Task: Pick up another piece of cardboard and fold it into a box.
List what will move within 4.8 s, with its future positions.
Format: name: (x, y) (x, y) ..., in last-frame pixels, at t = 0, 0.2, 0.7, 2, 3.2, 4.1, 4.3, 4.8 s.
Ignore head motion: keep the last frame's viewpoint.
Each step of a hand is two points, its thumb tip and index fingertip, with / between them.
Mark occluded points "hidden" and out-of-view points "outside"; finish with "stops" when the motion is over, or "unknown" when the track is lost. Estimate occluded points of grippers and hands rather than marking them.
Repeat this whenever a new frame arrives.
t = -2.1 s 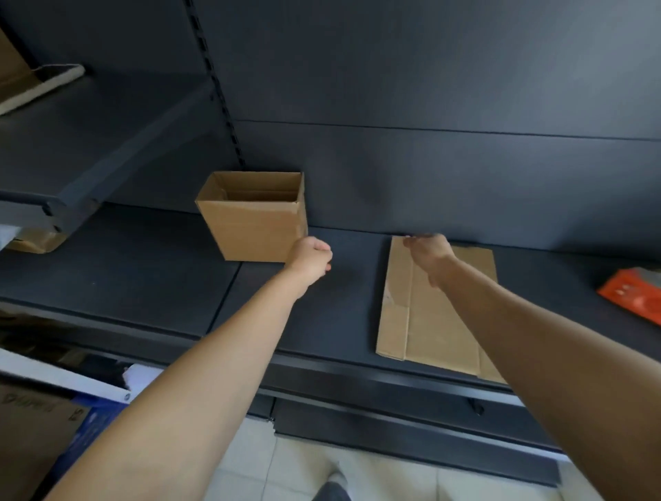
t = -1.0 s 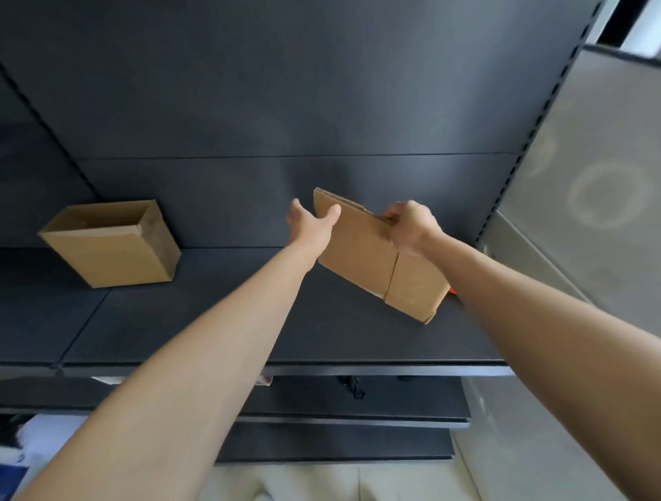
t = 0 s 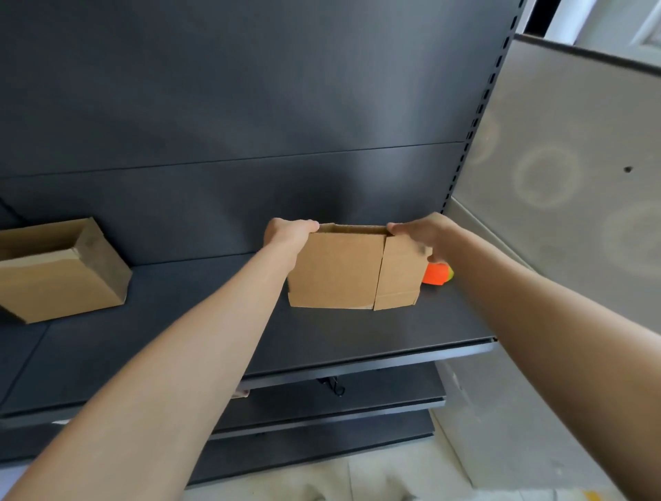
brown cardboard box: (354, 267) (352, 271) (357, 278) (371, 290) (383, 292) (388, 298) (395, 296) (402, 287)
orange tape dispenser with yellowish tape roll: (437, 273) (437, 273) (437, 273) (437, 273) (437, 273) (437, 273) (437, 273) (424, 262)
left hand: (315, 222)/(297, 225) (309, 225)/(289, 231) (297, 241)/(273, 251) (334, 260)/(309, 253) (353, 292)/(341, 264) (366, 267)/(358, 259) (368, 263)/(357, 260) (363, 262)/(358, 263)
right hand: (387, 225)/(407, 233) (382, 239)/(397, 237) (399, 255)/(393, 240) (403, 236)/(389, 235) (408, 260)/(390, 239) (401, 262)/(391, 245) (414, 245)/(403, 242) (433, 276)/(429, 258)

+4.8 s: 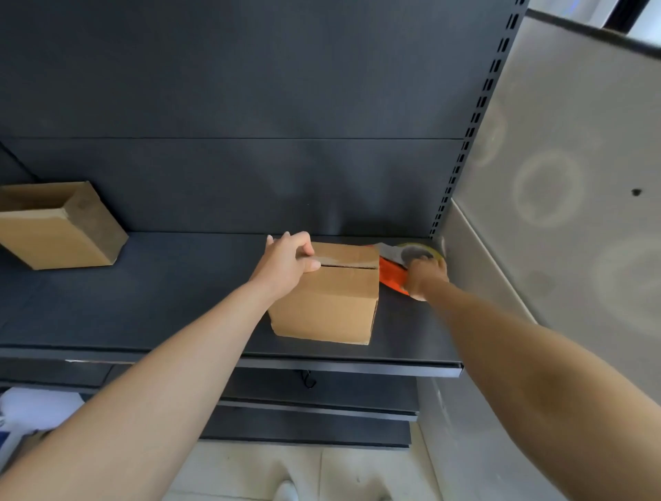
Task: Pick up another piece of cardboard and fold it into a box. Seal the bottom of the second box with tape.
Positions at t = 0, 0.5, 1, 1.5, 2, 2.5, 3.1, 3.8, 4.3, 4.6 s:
brown cardboard box: (327, 293) (322, 297) (300, 309) (255, 301) stops
orange tape dispenser with yellowish tape roll: (409, 269) (407, 208) (364, 236) (361, 234) (352, 236) (355, 241) (352, 237) (341, 224) (350, 224) (350, 224)
left hand: (315, 260)/(310, 259) (322, 255)/(313, 254) (315, 256)/(316, 254) (280, 177)/(314, 215) (306, 232)/(305, 236) (301, 241)/(310, 240) (266, 227)/(261, 238) (253, 220)/(264, 226) (250, 240)/(259, 243) (250, 237)/(258, 243)
right hand: (408, 285)/(411, 265) (426, 205)/(412, 206) (371, 191)/(364, 222) (366, 192)/(364, 220) (350, 194)/(357, 218) (346, 199)/(357, 217) (322, 206)/(359, 217) (314, 198)/(349, 207) (319, 201)/(355, 209) (318, 200)/(354, 207)

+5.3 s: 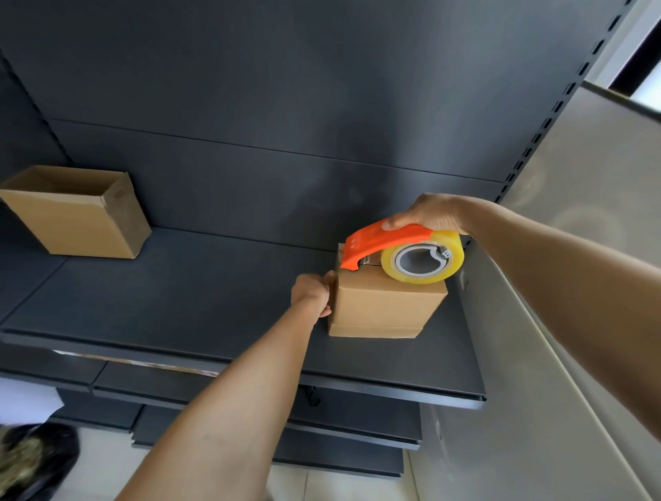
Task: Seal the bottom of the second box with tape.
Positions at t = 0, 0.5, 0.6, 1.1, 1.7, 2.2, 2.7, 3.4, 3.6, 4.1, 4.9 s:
brown cardboard box: (383, 295) (383, 295) (394, 308) (411, 305) (432, 299) (443, 296) (457, 292) (475, 295) (459, 290) (427, 289) (433, 289)
orange tape dispenser with yellowish tape roll: (409, 250) (410, 252) (410, 252) (415, 249) (442, 249) (455, 249) (511, 265) (553, 253) (531, 254) (530, 260) (480, 280)
left hand: (331, 273)/(329, 290) (325, 264)/(323, 248) (342, 277)/(343, 243) (375, 290)/(355, 242) (377, 286)/(366, 234) (385, 289)/(371, 235) (386, 289)/(369, 234) (390, 301)/(393, 232) (372, 299)/(374, 231) (346, 302)/(355, 238) (361, 302)/(352, 241)
right hand: (377, 224)/(399, 235) (375, 224)/(396, 233) (377, 224)/(396, 233) (385, 223)/(401, 237) (409, 231)/(421, 241) (427, 230)/(431, 242) (483, 247)/(491, 257) (525, 238)/(518, 241) (504, 238)/(502, 244) (507, 251)/(501, 254) (447, 269)/(463, 272)

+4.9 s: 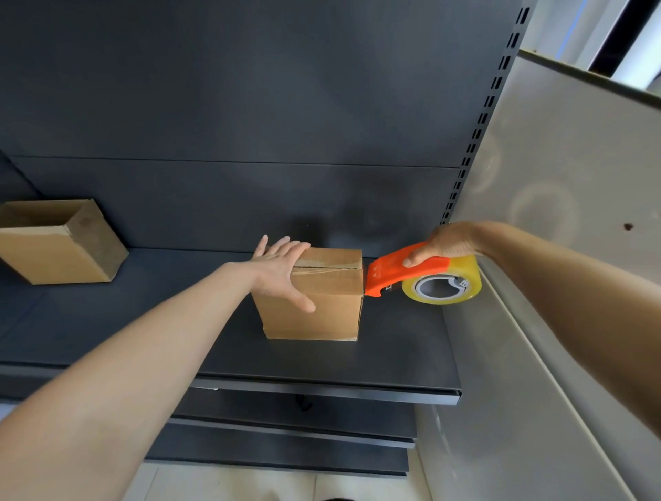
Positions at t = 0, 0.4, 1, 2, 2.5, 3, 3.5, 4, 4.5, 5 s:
brown cardboard box: (312, 294) (304, 289) (295, 286) (277, 281) (274, 285) (268, 282) (259, 283) (202, 271) (76, 282) outside
orange tape dispenser with yellowish tape roll: (429, 273) (419, 276) (444, 292) (395, 292) (408, 293) (408, 293) (408, 293) (408, 293) (408, 293) hidden
left hand: (315, 305)/(309, 244) (348, 254)/(342, 231) (354, 262)/(341, 242) (320, 248)/(324, 236) (286, 245)/(260, 219) (257, 238)/(245, 254) (215, 227)/(209, 255) (169, 287)/(174, 280) (23, 285)/(52, 287) outside
right hand: (399, 264)/(421, 264) (389, 267)/(411, 266) (422, 281)/(445, 287) (372, 301)/(395, 291) (336, 244)/(330, 262) (318, 262)/(324, 266) (325, 245)/(321, 257) (262, 230)/(264, 256) (160, 240)/(148, 265) (37, 249)/(44, 271)

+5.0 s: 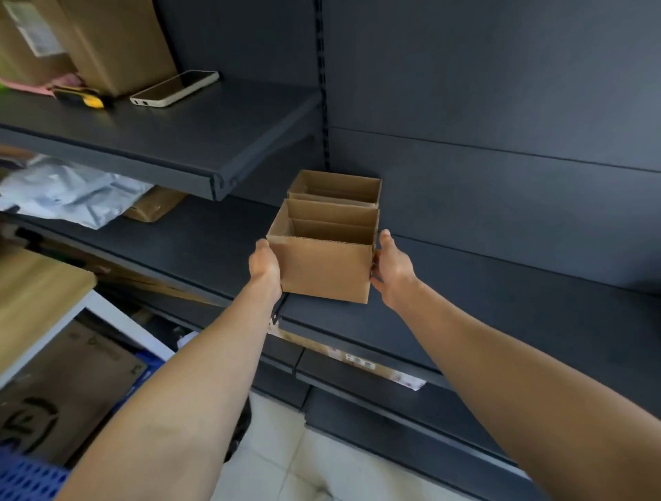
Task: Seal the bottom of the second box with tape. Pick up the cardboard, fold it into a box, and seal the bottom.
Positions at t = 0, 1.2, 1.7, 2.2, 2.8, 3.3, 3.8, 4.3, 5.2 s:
left hand: (261, 240)/(269, 246) (10, 458)/(6, 409) unknown
right hand: (381, 228)/(363, 248) (110, 416)/(95, 335) unknown

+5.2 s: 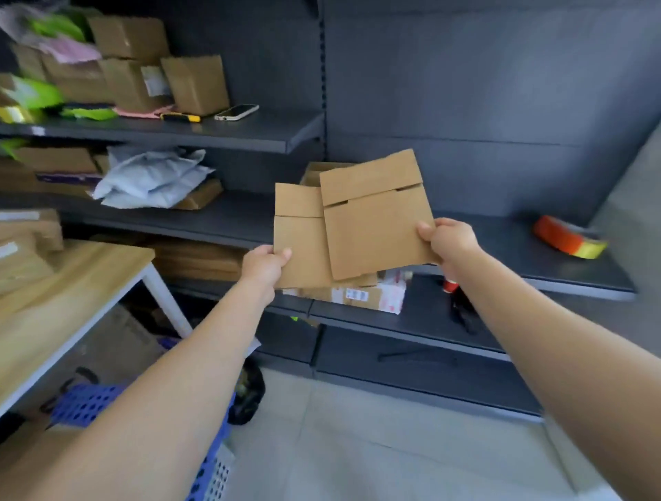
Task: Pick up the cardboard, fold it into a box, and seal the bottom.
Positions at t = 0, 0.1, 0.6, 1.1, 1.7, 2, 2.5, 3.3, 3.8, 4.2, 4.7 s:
flattened brown cardboard box: (305, 238) (364, 228) (542, 211) (515, 203) (501, 214) (528, 203) (596, 177) stops
small brown cardboard box with slotted flaps: (376, 215) (437, 212) (605, 211) (573, 207) (545, 223) (554, 213) (584, 216) (579, 214) (583, 223) stops
left hand: (289, 251)/(288, 249) (341, 241)/(340, 240) (478, 226)/(482, 228) (471, 218)/(455, 218) (456, 232)/(444, 235) (478, 220)/(468, 220) (539, 184)/(517, 186) (547, 193)/(531, 197) (554, 200)/(530, 202) (559, 205)/(534, 206) (555, 199)/(521, 201)
right hand: (420, 223)/(420, 224) (478, 222)/(477, 223) (647, 222)/(648, 228) (608, 214)/(611, 219) (576, 224)/(577, 229) (581, 213)/(578, 217) (605, 201)/(591, 205) (602, 203)/(595, 205) (602, 202)/(609, 211) (601, 208)/(604, 213) (598, 216)/(596, 216)

